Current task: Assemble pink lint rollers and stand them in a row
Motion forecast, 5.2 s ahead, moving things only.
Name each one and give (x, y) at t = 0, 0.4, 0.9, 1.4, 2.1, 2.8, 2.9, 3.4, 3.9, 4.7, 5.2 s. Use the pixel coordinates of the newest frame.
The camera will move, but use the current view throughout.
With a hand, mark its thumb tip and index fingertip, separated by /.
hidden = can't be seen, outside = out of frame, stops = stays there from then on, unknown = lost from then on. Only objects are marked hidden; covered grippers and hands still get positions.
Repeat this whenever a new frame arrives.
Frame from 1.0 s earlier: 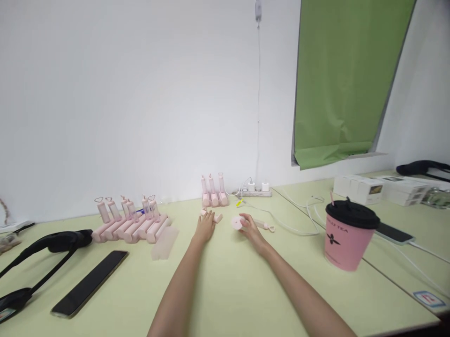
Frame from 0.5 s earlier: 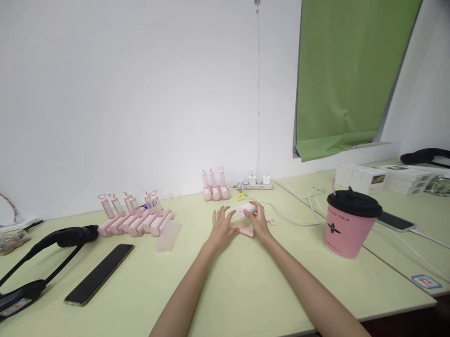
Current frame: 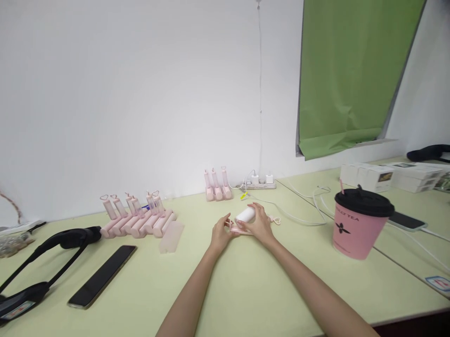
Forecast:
white lint roll: (245, 215) (245, 213) (242, 215) (240, 212) (235, 220) (240, 225) (240, 226) (242, 227) (243, 228) (242, 228) (216, 223)
pink lint roller housing: (240, 229) (240, 227) (238, 226) (242, 223) (242, 226) (242, 247) (242, 248) (247, 249) (249, 250) (248, 248) (223, 226)
clear and pink roller handle: (274, 220) (274, 220) (274, 220) (274, 220) (274, 220) (274, 220) (274, 220) (274, 220) (274, 220) (274, 220) (247, 221)
left hand: (238, 233)/(231, 214) (242, 230)/(236, 214) (236, 228)/(232, 213) (235, 227)/(231, 213) (246, 232)/(238, 208) (248, 234)/(242, 219) (250, 234)/(242, 219) (252, 235)/(242, 220) (252, 235)/(243, 220) (253, 236)/(231, 212) (222, 217)/(219, 214)
right hand: (241, 220)/(249, 205) (243, 218)/(249, 201) (243, 220)/(245, 207) (249, 212)/(247, 201) (240, 219)/(239, 208) (244, 216)/(240, 220) (244, 215)/(241, 222) (244, 216)/(242, 220) (245, 216)/(243, 221) (246, 212)/(238, 217) (254, 222)/(251, 216)

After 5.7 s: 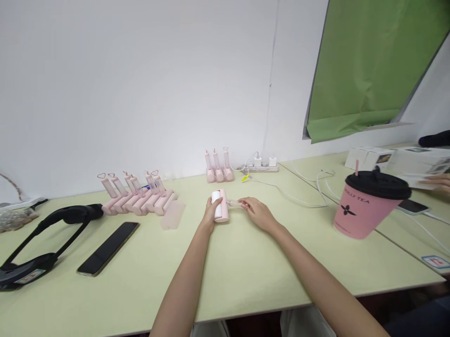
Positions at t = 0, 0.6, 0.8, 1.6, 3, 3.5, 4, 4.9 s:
pink lint roller housing: (224, 207) (227, 208) (227, 209) (230, 209) (233, 208) (232, 208) (232, 211) (230, 200)
clear and pink roller handle: (238, 204) (239, 208) (239, 209) (240, 208) (243, 210) (242, 210) (243, 212) (240, 202)
translucent pink roller cover: (173, 214) (173, 214) (173, 214) (173, 214) (204, 208) (215, 206) (224, 208) (226, 200)
left hand: (222, 197)/(218, 195) (226, 198)/(220, 194) (228, 199)/(221, 194) (230, 201)/(223, 194) (206, 198)/(198, 193) (214, 196)/(213, 192) (226, 200)/(221, 194) (228, 210)/(227, 195)
right hand: (244, 205)/(239, 203) (243, 211)/(239, 205) (244, 211)/(241, 210) (245, 209)/(244, 208) (244, 211)/(246, 209) (243, 212)/(242, 209) (243, 213)/(242, 210) (247, 205)/(238, 197)

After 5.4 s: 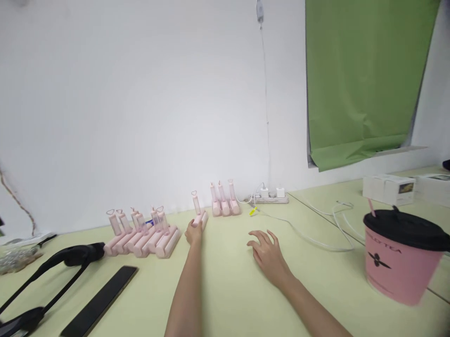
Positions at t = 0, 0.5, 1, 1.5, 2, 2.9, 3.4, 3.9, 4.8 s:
pink lint roller housing: (202, 221) (209, 210) stops
clear and pink roller handle: (196, 202) (206, 193) stops
pink lint roller housing: (167, 241) (167, 241) (169, 237) (209, 235) (208, 234) (205, 238) stops
clear and pink roller handle: (163, 219) (163, 219) (162, 218) (205, 217) (204, 214) (200, 217) stops
translucent pink roller cover: hidden hidden (173, 240) (211, 241) (210, 240) (206, 244) stops
small clear ring: hidden hidden hidden (220, 313) (220, 313) (220, 313) (212, 279) hidden hidden
left hand: (201, 221)/(193, 221) (208, 212)/(197, 210) (171, 242)/(161, 236) (203, 247)/(204, 231) (206, 247)/(204, 231) (203, 250)/(199, 234) (203, 249)/(200, 233) (202, 250)/(199, 234) (206, 251)/(195, 231)
right hand: (257, 248)/(249, 248) (260, 244)/(249, 237) (260, 245)/(250, 242) (259, 241)/(252, 237) (267, 235)/(262, 233) (246, 256)/(243, 251) (230, 261)/(229, 261) (236, 258)/(236, 262) (274, 205)/(272, 189)

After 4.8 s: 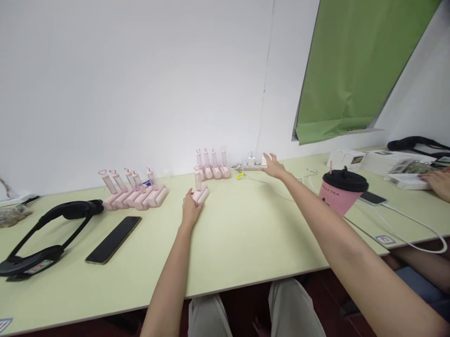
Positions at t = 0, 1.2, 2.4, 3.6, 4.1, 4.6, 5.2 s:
pink lint roller housing: (200, 195) (220, 196) (217, 196) (220, 198) (236, 214) (122, 191) (204, 192)
clear and pink roller handle: (198, 179) (233, 202) (228, 197) (231, 200) (240, 209) (243, 192) (241, 194)
translucent pink roller cover: (203, 197) (215, 194) (173, 206) stops
white lint roll: hidden hidden (210, 194) (212, 195) (227, 222) (116, 205) (200, 196)
left hand: (201, 203)/(192, 189) (208, 204)/(215, 190) (172, 196)/(167, 195) (224, 193)/(216, 194) (237, 214)/(227, 209) (155, 194)/(126, 186) (205, 197)/(200, 192)
right hand: (261, 168)/(261, 155) (234, 206)/(230, 199) (235, 201)/(229, 195) (241, 198)/(240, 200) (241, 202)/(240, 206) (254, 193)/(253, 197) (253, 198)/(250, 197)

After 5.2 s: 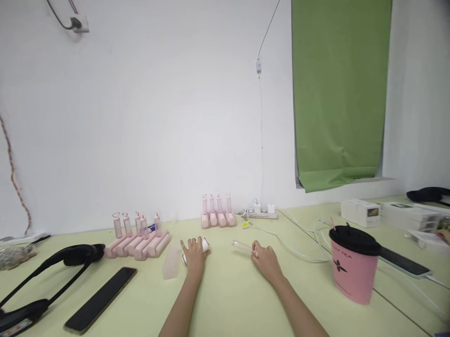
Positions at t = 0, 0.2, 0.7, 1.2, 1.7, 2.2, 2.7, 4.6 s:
pink lint roller housing: (204, 242) (207, 252) (196, 257) (196, 257) (196, 257) (204, 253) (223, 252) (191, 253)
clear and pink roller handle: (243, 247) (240, 253) (238, 264) (236, 264) (235, 253) (256, 255) hidden (220, 240)
white lint roll: (200, 247) (202, 250) (196, 252) (196, 252) (196, 252) (202, 249) (219, 249) (234, 266)
left hand: (205, 249)/(200, 241) (211, 248)/(204, 236) (234, 263)/(233, 261) (230, 264)/(231, 269) (235, 261)/(232, 254) (205, 255)/(202, 240) (221, 256)/(218, 245) (232, 260)/(228, 249)
right hand: (257, 253)/(253, 252) (253, 257)/(250, 257) (240, 261)/(242, 263) (243, 261)/(245, 268) (237, 253)/(235, 250) (257, 239)/(258, 247) (251, 244)/(249, 243) (263, 233)/(257, 229)

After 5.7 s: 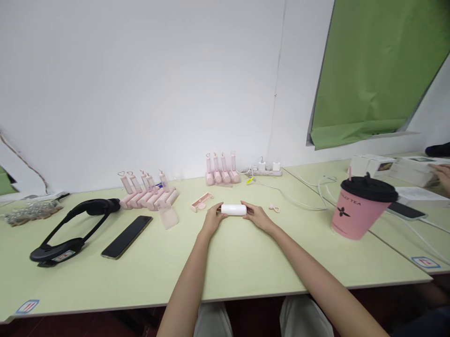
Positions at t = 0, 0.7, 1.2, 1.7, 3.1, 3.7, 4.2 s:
white lint roll: (234, 210) (234, 208) (234, 208) (234, 208) (234, 209) (238, 205) (246, 201)
small pink roller end cap: (248, 210) (249, 206) (250, 208) (251, 209) (255, 207) (260, 199) (255, 195)
left hand: (226, 215)/(224, 202) (226, 210)/(221, 202) (215, 202)/(217, 201) (216, 204)/(217, 204) (222, 208)/(225, 205) (243, 210)/(244, 197) (253, 203)/(245, 188)
right hand: (244, 217)/(240, 202) (250, 211)/(248, 197) (250, 213)/(248, 199) (251, 213)/(250, 199) (256, 209)/(254, 202) (258, 200)/(259, 194) (256, 196)/(256, 191)

